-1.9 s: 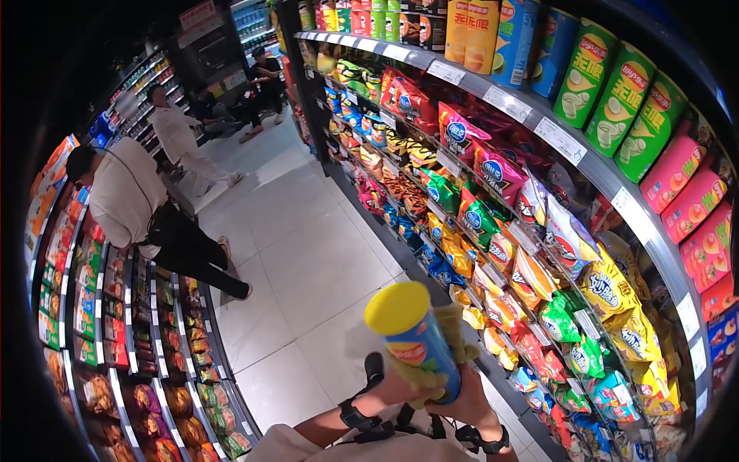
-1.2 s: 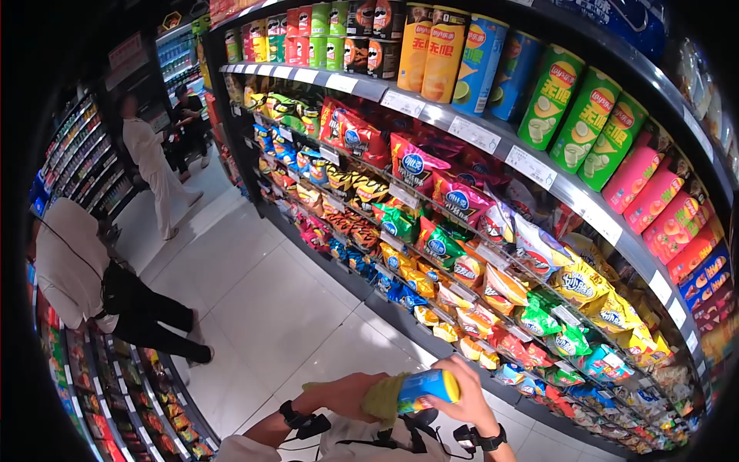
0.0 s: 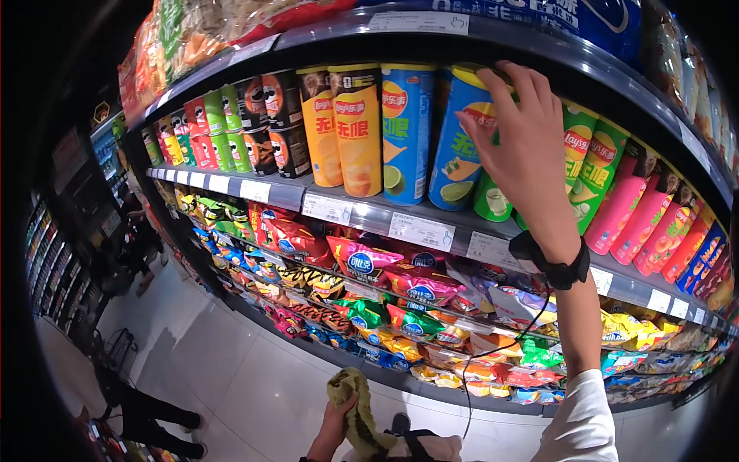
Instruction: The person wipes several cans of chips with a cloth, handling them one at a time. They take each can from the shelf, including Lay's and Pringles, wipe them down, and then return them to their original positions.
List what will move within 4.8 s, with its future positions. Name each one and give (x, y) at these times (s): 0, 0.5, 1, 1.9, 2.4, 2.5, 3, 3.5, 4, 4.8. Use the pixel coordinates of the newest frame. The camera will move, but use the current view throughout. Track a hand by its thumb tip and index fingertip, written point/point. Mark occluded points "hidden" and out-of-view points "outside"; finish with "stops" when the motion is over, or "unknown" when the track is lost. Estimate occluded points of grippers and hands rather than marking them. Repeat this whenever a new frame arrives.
green cleaning cloth: (356, 410) (355, 389) (292, 383) (262, 371) (259, 358) (263, 359) (267, 385) (304, 418) (281, 429) (285, 385)
blue Lay's chip can: (464, 141) (433, 166) stops
blue Lay's chip can: (405, 133) (405, 133) (397, 133) (299, 368) (275, 386) (275, 389) (290, 388) (332, 390) (325, 410) (317, 348)
left hand: (352, 397)/(353, 389) (350, 374)/(355, 370) (261, 361)/(284, 355) (266, 402)/(274, 359) (265, 410)/(277, 366) (264, 408)/(278, 365) (251, 377)/(266, 366) (313, 423)/(321, 397) (270, 429)/(297, 420) (273, 363)/(284, 361)
right hand: (472, 116)/(486, 75) (430, 100)/(426, 60) (357, 136)/(398, 86) (253, 379)/(268, 348) (259, 399)/(252, 367) (264, 403)/(258, 374) (300, 420)/(322, 386) (305, 400)/(339, 366) (298, 393)/(311, 362) (284, 381)/(278, 367)

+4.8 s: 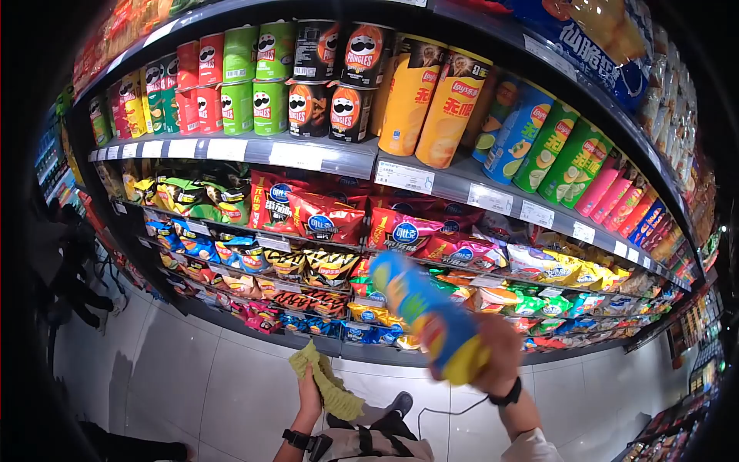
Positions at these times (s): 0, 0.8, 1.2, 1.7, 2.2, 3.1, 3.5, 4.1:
green cleaning cloth: (326, 383) (319, 386) (320, 387) (318, 388) (317, 386) (316, 363) (348, 357) (349, 374)
blue Lay's chip can: (427, 318) (499, 123) (489, 129) stops
yellow Lay's chip can: (453, 110) (453, 110) (453, 110) (453, 110) (461, 109) (307, 381) (344, 380) (358, 409)
left hand: (307, 363)/(313, 357) (302, 371)/(309, 364) (303, 372)/(311, 365) (302, 373)/(311, 367) (297, 372)/(307, 364) (310, 394)/(299, 363) (336, 393)/(330, 370) (360, 379)/(339, 351)
right hand: (438, 356)/(467, 333) (508, 81)/(535, 71) (501, 86)/(527, 74) (487, 87)/(508, 64) (461, 109)/(518, 89) (352, 412)/(357, 375) (388, 410)/(401, 378) (392, 447)/(393, 407)

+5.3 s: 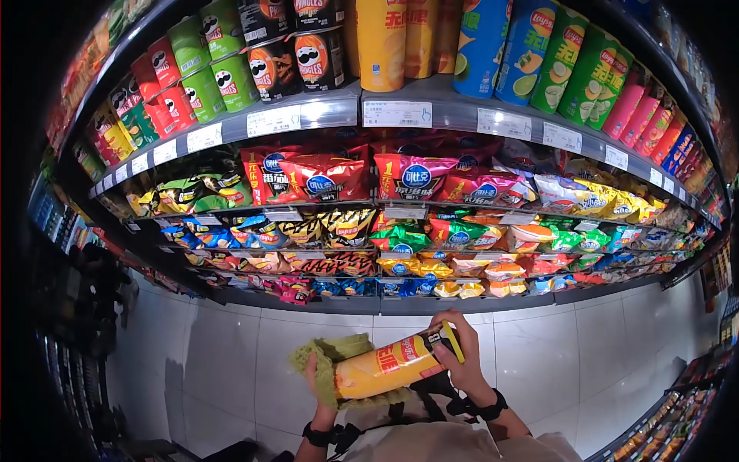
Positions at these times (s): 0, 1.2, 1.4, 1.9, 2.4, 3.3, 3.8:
green cleaning cloth: (335, 364) (361, 367) (358, 365) (360, 364) (308, 342) (382, 380) (382, 393)
yellow Lay's chip can: (396, 363) (427, 9) (418, 12) outside outside (428, 28) outside
yellow Lay's chip can: (381, 44) (381, 44) (381, 44) (380, 22) (311, 238) (361, 332) (387, 337)
left hand: (311, 355)/(328, 349) (315, 362)/(351, 342) (312, 360)/(348, 340) (317, 355)/(352, 336) (320, 348)/(304, 319) (388, 372)/(352, 331) (391, 384)/(365, 340)
right hand: (432, 348)/(437, 323) outside outside (352, 2)/outside (311, 283)/(266, 228) (421, 0)/outside (369, 310)/(346, 249)

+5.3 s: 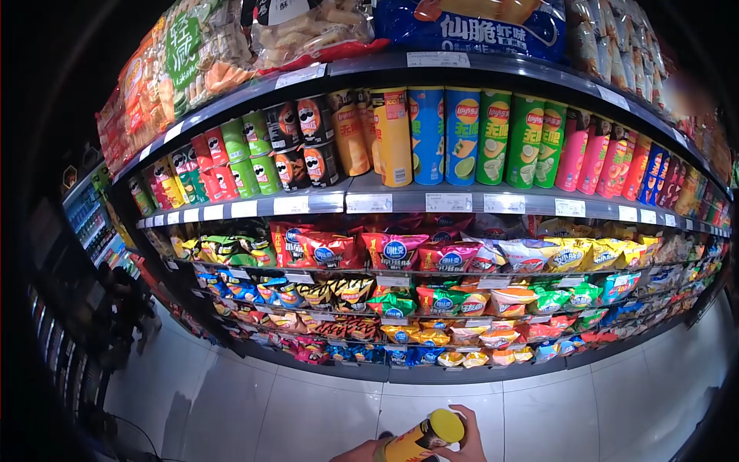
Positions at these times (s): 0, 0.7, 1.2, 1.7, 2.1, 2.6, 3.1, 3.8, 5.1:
green cleaning cloth: (382, 450) (335, 398) (312, 378) (314, 377) (318, 380) (326, 377) (328, 365) (268, 356) (249, 319)
yellow Lay's chip can: (418, 440) (386, 160) (362, 139) (362, 141) (348, 140) stops
small black Pringles can: (283, 126) (283, 126) (283, 126) (283, 126) (283, 126) (283, 126) (283, 126) (279, 122) (274, 283)
left hand: outside/(416, 446) (338, 401)/(339, 379) (312, 381)/(319, 364) (315, 379)/(320, 363) (317, 382)/(320, 368) (323, 387)/(320, 372) (331, 388)/(340, 385) (271, 340)/(283, 339) (226, 330)/(244, 317)
right hand: (428, 446)/(444, 416) (333, 201)/(354, 167) (328, 141)/(359, 113) (328, 141)/(361, 118) (318, 156)/(343, 128) (332, 369)/(340, 369) (302, 388)/(294, 372) (259, 126)/(266, 106) (261, 290)/(244, 274)

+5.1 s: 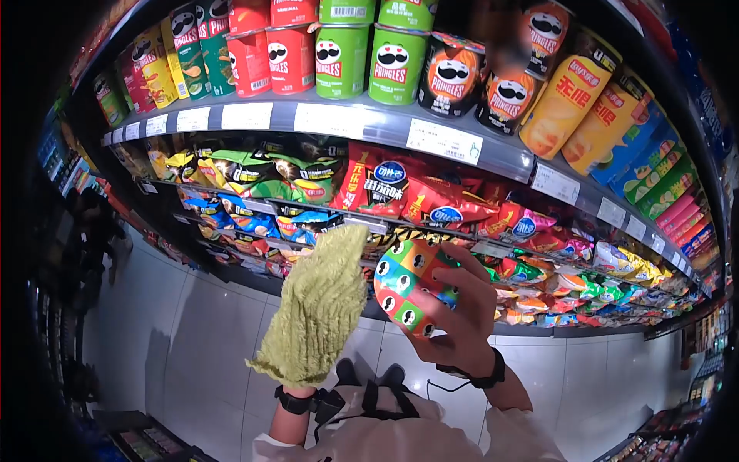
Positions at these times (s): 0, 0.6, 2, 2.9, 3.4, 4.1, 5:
green cleaning cloth: (314, 310) (339, 327) (371, 341) (393, 351) (375, 354) (418, 352) (376, 395)
small black Pringles can: (418, 286) (386, 316) (444, 365) (428, 392) (415, 401) (448, 356) (395, 381)
left hand: (280, 334)/(301, 304) (353, 318)/(370, 294) (352, 367)/(368, 340) (387, 391)/(375, 351) (359, 392)/(356, 361) (458, 391)/(442, 347) (383, 391)/(386, 376)
right hand: (418, 315)/(409, 302) (385, 340)/(420, 297) (457, 394)/(459, 343) (435, 410)/(442, 359) (436, 411)/(445, 364) (438, 388)/(458, 354) (400, 402)/(393, 358)

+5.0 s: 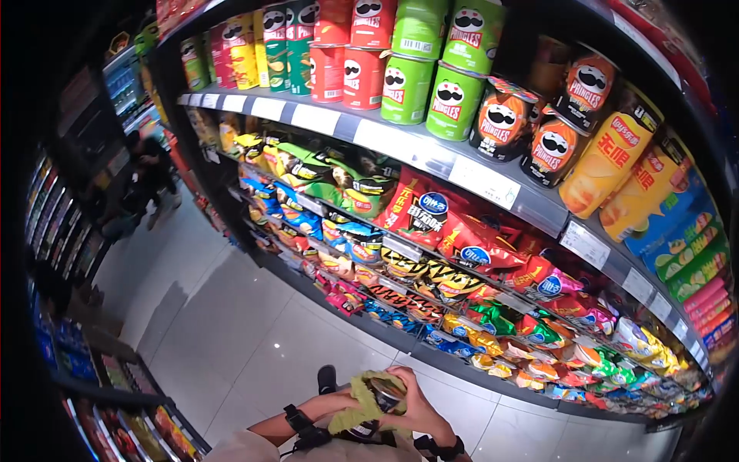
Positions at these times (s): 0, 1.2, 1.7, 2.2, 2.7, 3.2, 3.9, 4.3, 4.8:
green cleaning cloth: (358, 407) (288, 305) (296, 334) (274, 331) (296, 347) (292, 348) (283, 341) (279, 333) (270, 285)
small black Pringles can: (381, 398) (305, 324) (400, 197) (500, 32) (494, 36) (449, 6) (449, 6) (449, 6) hidden
small green Pringles can: (420, 28) (420, 28) (420, 28) (420, 28) (420, 28) (420, 28) (415, 15) (404, 76) (318, 306)
left hand: (366, 405)/(375, 393) (292, 293)/(311, 300) (299, 301)/(320, 313) (272, 312)/(295, 321) (288, 327)/(305, 334) (287, 327)/(305, 336) (281, 325)/(302, 336) (271, 310)/(288, 312) (249, 321)/(272, 293)
right hand: (376, 418)/(386, 375) (283, 335)/(321, 318) (388, 228)/(468, 214) (502, 40)/(557, 22) (509, 46)/(554, 21) (412, 11)/outside (381, 25)/outside (345, 103)/(307, 56) (286, 318)/(323, 287)

